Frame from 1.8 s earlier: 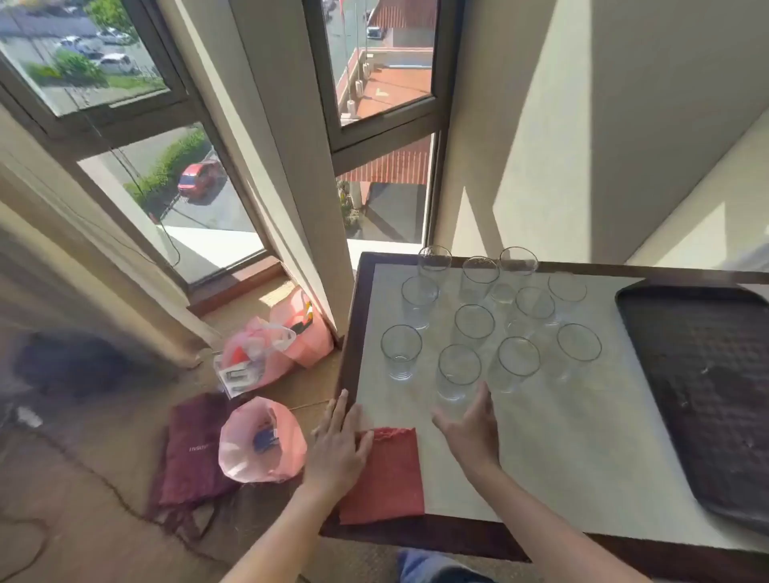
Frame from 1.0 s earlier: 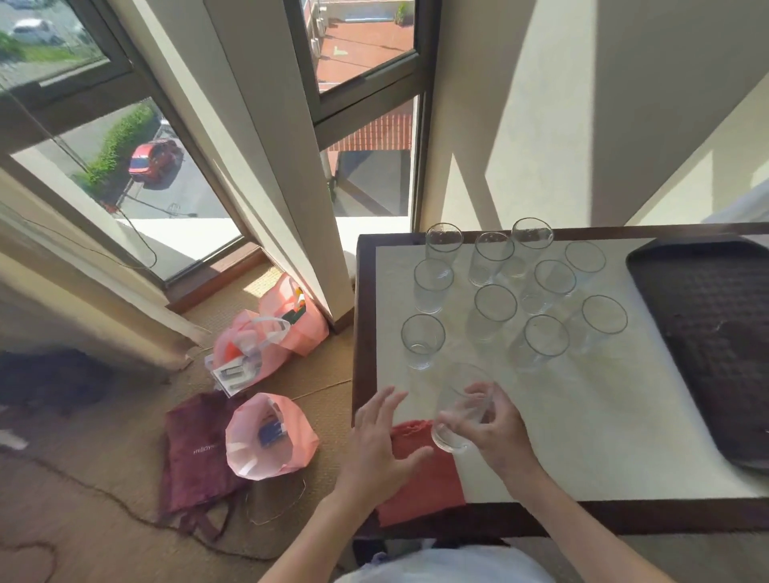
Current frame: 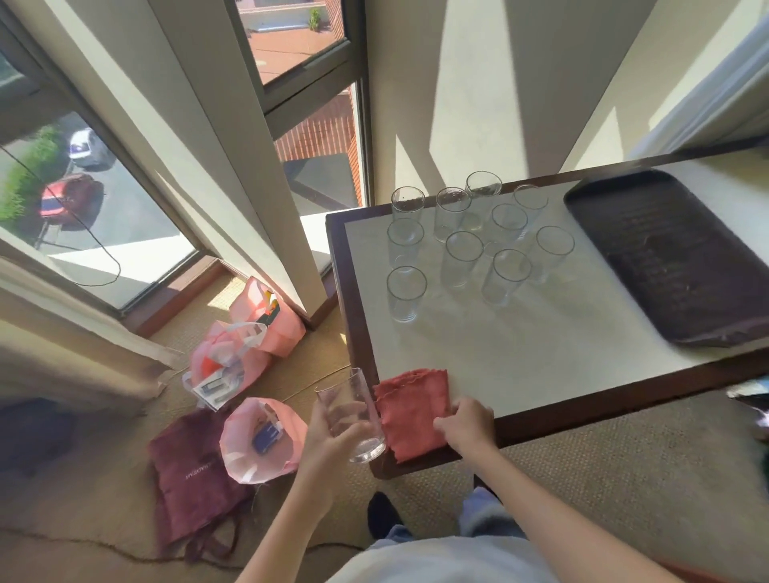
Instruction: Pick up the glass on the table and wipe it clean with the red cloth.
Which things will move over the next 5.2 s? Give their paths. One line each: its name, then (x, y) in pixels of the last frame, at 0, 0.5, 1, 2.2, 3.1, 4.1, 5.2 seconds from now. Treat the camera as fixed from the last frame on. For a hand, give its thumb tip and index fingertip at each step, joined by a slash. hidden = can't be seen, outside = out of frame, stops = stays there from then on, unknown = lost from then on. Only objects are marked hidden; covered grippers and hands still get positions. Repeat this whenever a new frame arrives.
red cloth: (413, 414) (527, 349) (570, 313) (552, 266) (556, 281) (563, 301) (564, 375)
clear drinking glass: (351, 416) (480, 365) (536, 333) (538, 292) (536, 312) (562, 333) (532, 321)
left hand: (382, 431)/(349, 387) (495, 350)/(467, 331) (550, 277)/(526, 303) (574, 253)/(529, 256) (540, 263)/(523, 276) (590, 291)/(587, 309) (577, 321)/(505, 291)
right hand: (436, 418)/(444, 424) (539, 365)/(542, 362) (579, 294)/(568, 265) (571, 242)/(543, 210) (560, 277)/(561, 229) (563, 303)/(565, 258) (567, 330)/(548, 331)

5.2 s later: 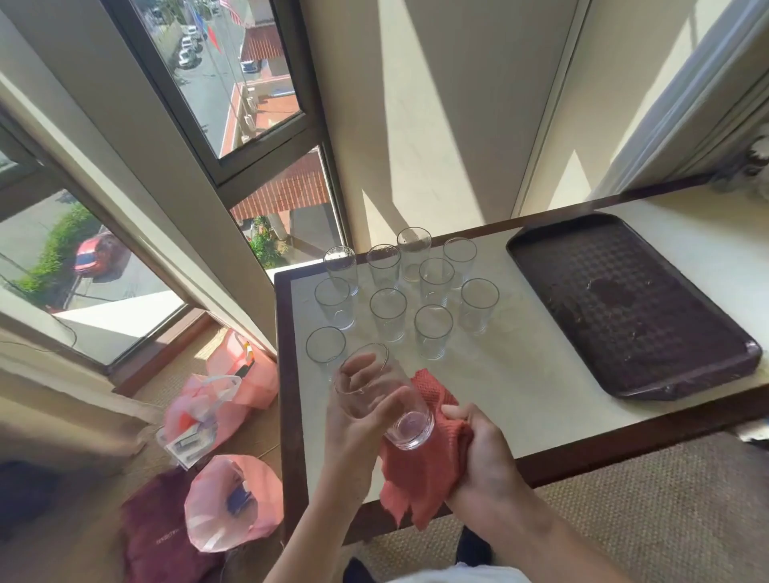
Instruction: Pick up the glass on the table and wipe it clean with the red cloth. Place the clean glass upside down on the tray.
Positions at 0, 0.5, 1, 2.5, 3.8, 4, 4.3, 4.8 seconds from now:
red cloth: (427, 454) (421, 368) (419, 398) (437, 426) (437, 426) (437, 426) (437, 426) (421, 434)
clear drinking glass: (386, 398) (406, 428) (394, 456) (390, 439) (550, 246) (538, 241) (546, 240) (543, 237)
left hand: (420, 400)/(382, 360) (435, 391)/(410, 381) (439, 445)/(423, 389) (411, 453)/(385, 407) (531, 387)/(496, 353) (531, 388)/(496, 355) (530, 390)/(497, 357) (478, 388)/(476, 378)
right hand: (438, 402)/(402, 408) (426, 357)/(394, 376) (407, 377)/(385, 400) (416, 466)/(409, 433) (551, 249)/(552, 227) (539, 242)/(539, 218) (552, 253)/(569, 222) (513, 367)/(506, 366)

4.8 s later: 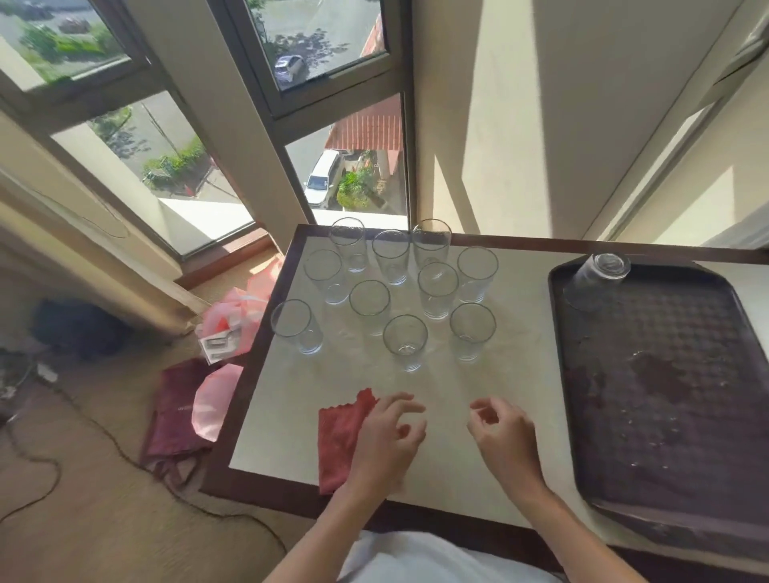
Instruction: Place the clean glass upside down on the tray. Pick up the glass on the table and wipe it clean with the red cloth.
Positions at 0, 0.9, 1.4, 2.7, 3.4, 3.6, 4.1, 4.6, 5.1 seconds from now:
red cloth: (346, 442) (375, 434) (401, 436) (509, 382) (501, 372) (500, 372) (513, 379) (498, 395) (485, 432)
clear drinking glass: (298, 327) (295, 328) (308, 395) (475, 394) (471, 389) (469, 397) (483, 397) (473, 410) (457, 414)
left hand: (421, 424)/(426, 412) (320, 340)/(295, 314) (322, 379)/(319, 356) (503, 372)/(486, 333) (485, 347)/(487, 341) (498, 362)/(498, 351) (504, 349)/(506, 354) (500, 372)/(499, 366) (491, 405)/(459, 354)
right hand: (474, 417)/(468, 413) (343, 447)/(354, 411) (414, 407)/(379, 402) (522, 342)/(478, 328) (499, 357)/(512, 318) (514, 337)/(490, 315) (495, 374)/(548, 320) (483, 390)/(511, 336) (508, 381)/(468, 367)

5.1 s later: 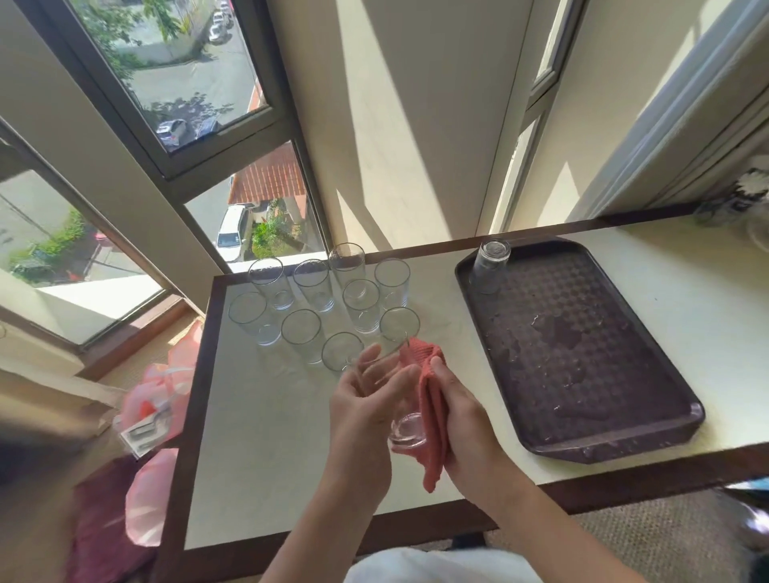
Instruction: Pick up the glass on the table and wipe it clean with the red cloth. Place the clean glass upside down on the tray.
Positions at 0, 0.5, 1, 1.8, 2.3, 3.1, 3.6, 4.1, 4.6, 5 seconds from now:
red cloth: (427, 409) (428, 423) (426, 441) (419, 397) (413, 404) (429, 433) (429, 433) (429, 433) (429, 433) (444, 432)
clear drinking glass: (396, 397) (395, 371) (391, 366) (409, 418) (404, 419) (390, 419) (501, 360) (560, 277) (531, 254) (528, 257)
left hand: (421, 377)/(389, 348) (437, 393)/(386, 340) (443, 389)/(382, 331) (432, 460)/(419, 384) (411, 462)/(398, 397) (409, 437)/(391, 388) (509, 385)/(483, 352) (480, 400)/(452, 362) (478, 404)/(452, 367) (440, 405)/(441, 397)
right hand: (433, 357)/(399, 357) (439, 347)/(390, 355) (440, 380)/(395, 386) (414, 363)/(390, 346) (406, 359)/(377, 375) (423, 404)/(411, 407) (528, 344)/(514, 354) (550, 274)/(571, 251) (528, 264)/(549, 226) (487, 382)/(481, 372)

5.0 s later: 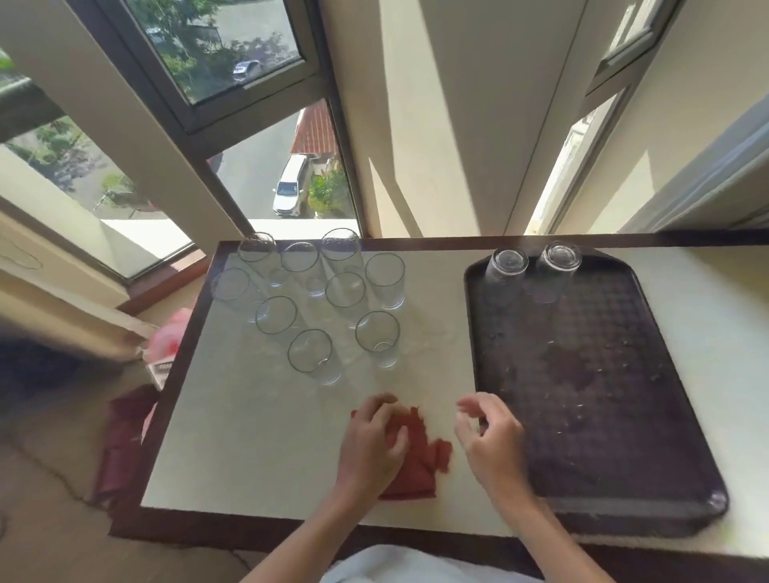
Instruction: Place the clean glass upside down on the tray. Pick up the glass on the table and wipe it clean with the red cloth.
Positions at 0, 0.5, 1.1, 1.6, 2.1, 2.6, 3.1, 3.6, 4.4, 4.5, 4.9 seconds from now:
red cloth: (406, 454) (400, 448) (403, 439) (395, 383) (443, 371) (442, 387) (431, 385) (396, 349) (380, 431) (375, 451) (407, 417)
clear drinking glass: (315, 357) (315, 357) (311, 373) (358, 439) (424, 431) (434, 425) (411, 419) (382, 420) (346, 411) (340, 402) (364, 430)
left hand: (404, 427)/(408, 417) (305, 398)/(280, 369) (336, 388)/(319, 355) (368, 403)/(377, 384) (426, 384)/(434, 360) (413, 351)/(443, 345) (397, 357)/(415, 356) (384, 365)/(396, 354) (384, 440)/(351, 362) (382, 425)/(350, 348) (391, 475)/(376, 396)
right hand: (459, 415)/(453, 404) (331, 468)/(392, 426) (396, 440)/(388, 428) (369, 391)/(391, 337) (431, 386)/(447, 324) (434, 422)/(453, 343) (415, 410)/(434, 337) (381, 362)/(371, 328) (376, 400)/(344, 391) (373, 409)/(345, 386) (393, 428)/(370, 401)

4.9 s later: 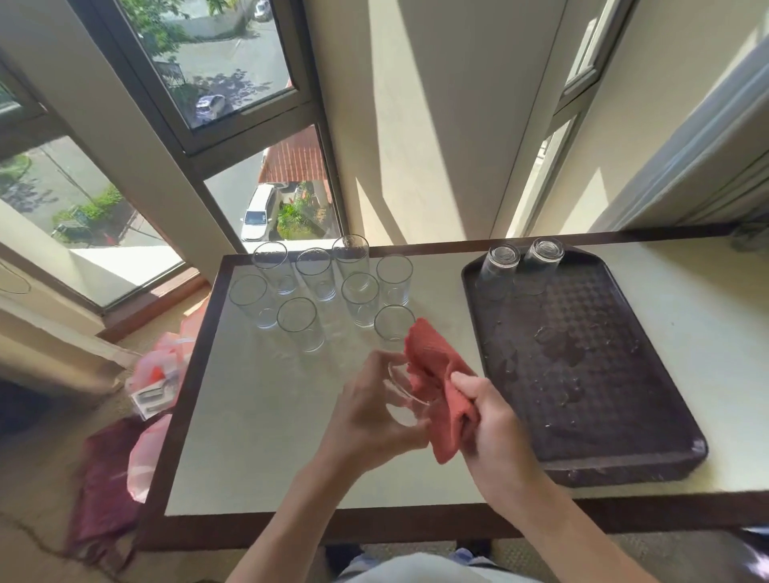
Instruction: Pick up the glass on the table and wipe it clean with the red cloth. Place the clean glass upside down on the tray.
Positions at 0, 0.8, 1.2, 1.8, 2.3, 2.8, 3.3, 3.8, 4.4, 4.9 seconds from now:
red cloth: (439, 387) (428, 417) (416, 453) (411, 432) (411, 432) (411, 432) (411, 432) (432, 439) (431, 427) (461, 396)
clear drinking glass: (411, 391) (413, 431) (395, 432) (507, 401) (592, 353) (600, 264) stops
left hand: (439, 427)/(416, 364) (431, 468)/(414, 406) (428, 459)/(400, 393) (538, 444)/(504, 371) (499, 412)/(475, 375) (479, 426)/(466, 389) (480, 421)/(468, 390) (431, 409)/(429, 399) (348, 459)/(327, 424) (401, 374)/(363, 347)
right hand: (442, 381)/(415, 364) (430, 382)/(406, 395) (415, 432)/(405, 412) (528, 381)/(492, 391) (595, 338)/(613, 334) (581, 262)/(607, 244) (590, 286)/(631, 281) (473, 393)/(472, 394) (393, 453)/(414, 425) (471, 367)/(448, 373)

